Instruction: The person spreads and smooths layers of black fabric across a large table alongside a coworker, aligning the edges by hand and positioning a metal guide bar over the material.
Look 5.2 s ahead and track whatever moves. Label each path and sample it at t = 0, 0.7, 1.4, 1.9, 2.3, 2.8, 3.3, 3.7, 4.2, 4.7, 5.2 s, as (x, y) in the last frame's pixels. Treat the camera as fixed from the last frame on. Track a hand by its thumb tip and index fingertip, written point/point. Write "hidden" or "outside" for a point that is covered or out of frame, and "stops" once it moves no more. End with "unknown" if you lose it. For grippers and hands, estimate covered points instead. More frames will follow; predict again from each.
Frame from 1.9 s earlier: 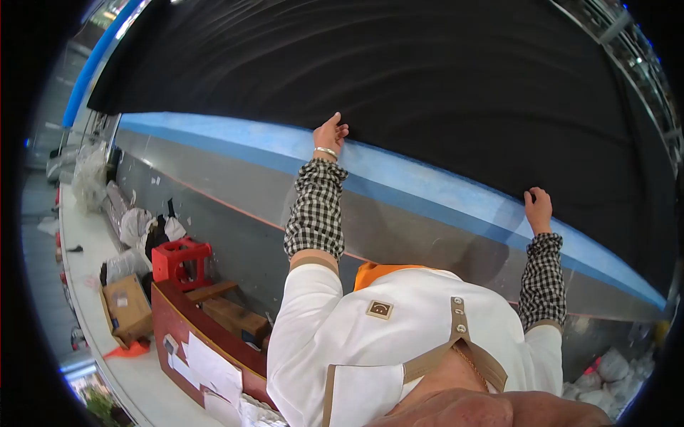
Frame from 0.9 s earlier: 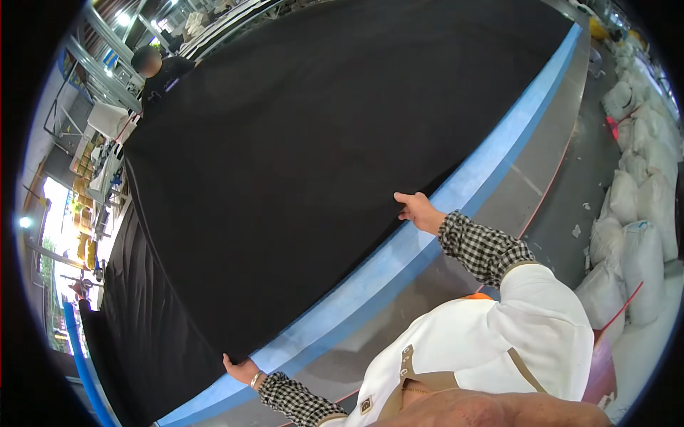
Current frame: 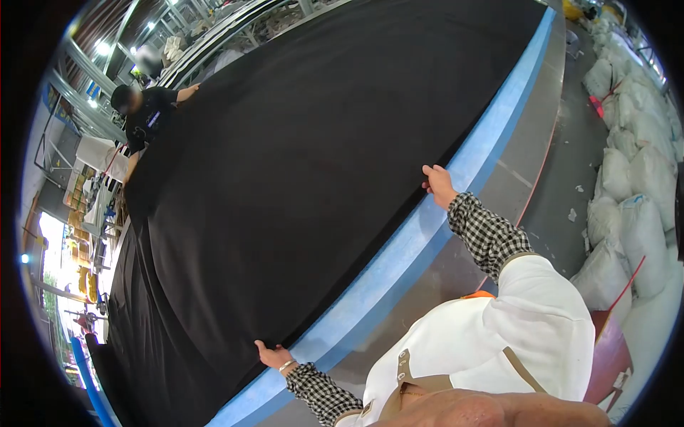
black fabric sheet: (294, 171) (300, 185) (290, 198) (286, 202) (290, 199) (198, 251) stops
left hand: (254, 341)/(261, 339) (246, 352)/(259, 354) (263, 348)/(273, 353) (274, 339)/(283, 351) (274, 343)/(280, 353) (291, 296)/(270, 286) (301, 337)/(276, 334) outside outside outside outside
right hand: (424, 165)/(426, 173) (422, 175)/(428, 183) (421, 185)/(425, 192) (408, 190)/(417, 198) (410, 195)/(419, 204) (432, 152)/(436, 144) (420, 176)/(424, 160) (299, 359)/(283, 352) (270, 369)/(259, 358) (254, 355)/(249, 343) (208, 417)/(202, 409)

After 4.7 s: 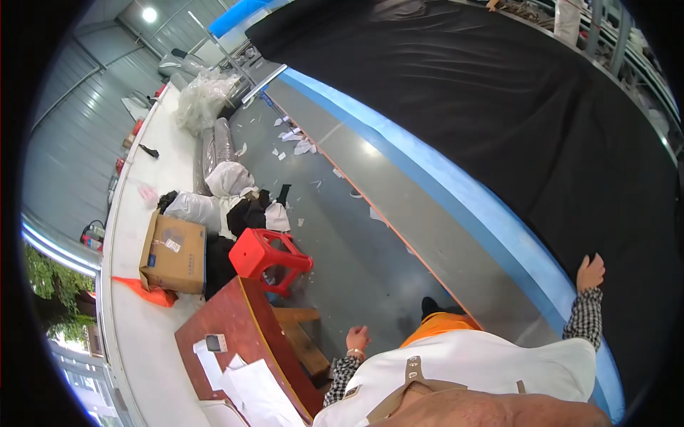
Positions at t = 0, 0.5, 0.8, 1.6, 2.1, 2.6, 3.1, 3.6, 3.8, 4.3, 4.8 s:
black fabric sheet: (524, 123) (524, 123) (524, 123) (524, 123) (524, 123) outside outside outside outside outside outside
left hand: (365, 326)/(362, 327) (320, 322)/(315, 322) (269, 208)/(273, 210) (270, 81)/(274, 82) (276, 38)/(281, 42) (286, 13)/(287, 16) outside outside outside outside outside
right hand: (586, 260)/(596, 254) (455, 149)/(467, 142) (441, 139)/(453, 137) (410, 86)/(420, 82) (351, 36)/(359, 34) outside outside outside outside outside outside

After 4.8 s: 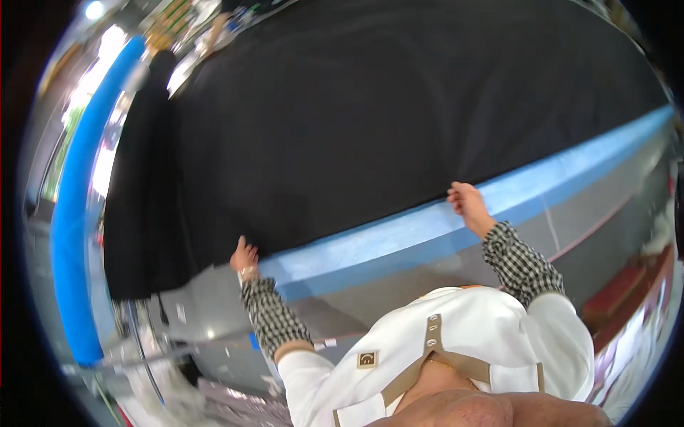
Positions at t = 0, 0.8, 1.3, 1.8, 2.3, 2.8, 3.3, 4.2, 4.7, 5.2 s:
black fabric sheet: (358, 117) (368, 121) (371, 129) (366, 127) (356, 127) (363, 127) (380, 119) (383, 97) (383, 97) (343, 142)
left hand: (240, 238)/(244, 240) (240, 252)/(244, 267) (225, 267)/(227, 272) (235, 271)/(238, 276) (236, 263)/(237, 272) (239, 274)/(238, 275) (233, 272)/(224, 280) (273, 236)/(250, 230) (334, 237)/(327, 229) (305, 258)/(298, 246)
right hand: (454, 183)/(451, 191) (498, 182)/(500, 188) (497, 189)/(500, 195) (497, 191)/(500, 197) (499, 189)/(502, 197) (500, 191)/(501, 197) (496, 196)/(499, 204) (505, 193)/(516, 174) (501, 196)/(505, 182) (501, 196)/(505, 183)

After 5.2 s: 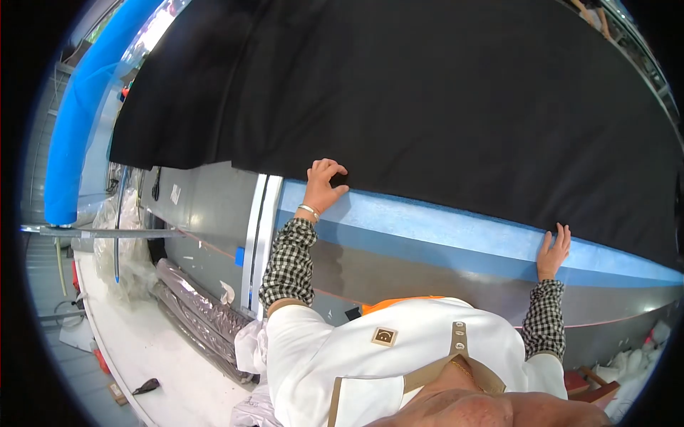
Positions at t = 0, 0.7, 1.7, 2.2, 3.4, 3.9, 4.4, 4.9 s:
black fabric sheet: (438, 96) (427, 114) (543, 107) stops
left hand: (346, 189)/(345, 173) (292, 177)/(296, 167) (341, 146)/(334, 126) (384, 182)/(380, 150) (371, 188)/(367, 167) (542, 207)/(540, 179) (537, 206)/(538, 181) (524, 200)/(524, 174)

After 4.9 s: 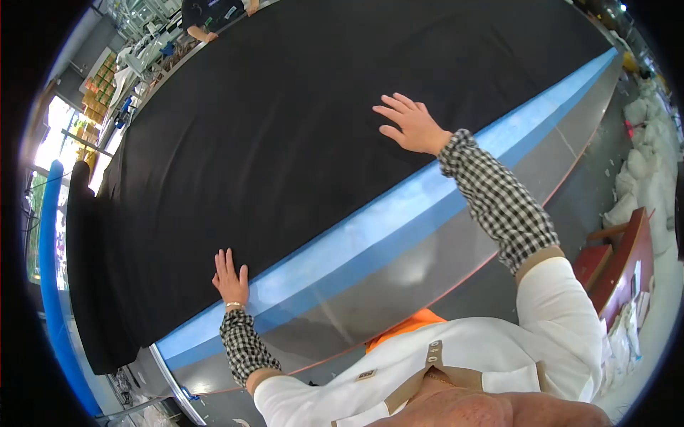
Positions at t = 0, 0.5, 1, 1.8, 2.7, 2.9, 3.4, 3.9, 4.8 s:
black fabric sheet: (299, 117) (299, 117) (299, 117) (427, 57) (427, 50) (428, 47) (435, 46) (172, 205) (172, 205)
left hand: (244, 267)/(227, 251) (318, 207)/(297, 191) (414, 159)/(400, 148) (445, 131)/(443, 129) (447, 136)/(447, 135) (448, 139)/(448, 135) (435, 144)/(436, 140) (416, 136)/(394, 122) (411, 132)/(389, 123)
right hand: (387, 132)/(381, 110) (444, 175)/(432, 158) (526, 105)/(524, 98) (520, 96)/(518, 94) (525, 97)/(523, 94) (527, 93)/(524, 89) (533, 90)/(530, 87) (523, 43)/(524, 34) (487, 64)/(484, 53)

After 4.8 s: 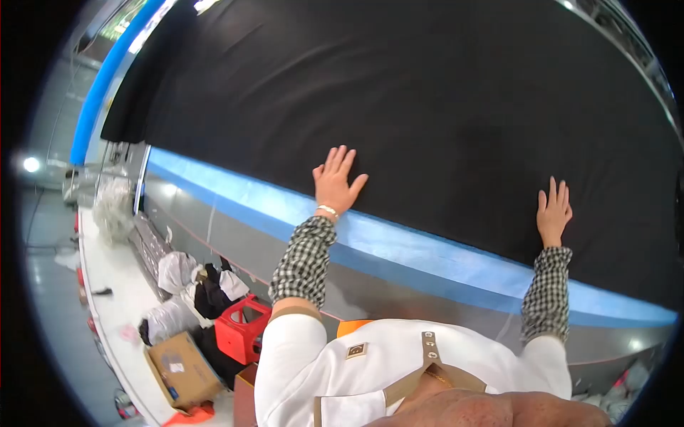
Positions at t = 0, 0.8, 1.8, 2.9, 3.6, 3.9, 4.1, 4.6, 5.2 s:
left hand: (366, 174)/(353, 150) (247, 221)/(235, 210) (191, 192)/(180, 183) (177, 192)/(174, 185) (167, 193)/(166, 202) (149, 188)/(150, 189) (136, 197)/(134, 198) (134, 206)/(136, 210) (134, 205)/(137, 205)
right hand: (549, 191)/(560, 177) (370, 137)/(375, 116) (247, 125)/(246, 117) (215, 142)/(218, 127) (216, 141)/(219, 126) (219, 138)/(225, 123) (216, 135)/(224, 122) (169, 121)/(171, 112) (152, 134)/(154, 125)

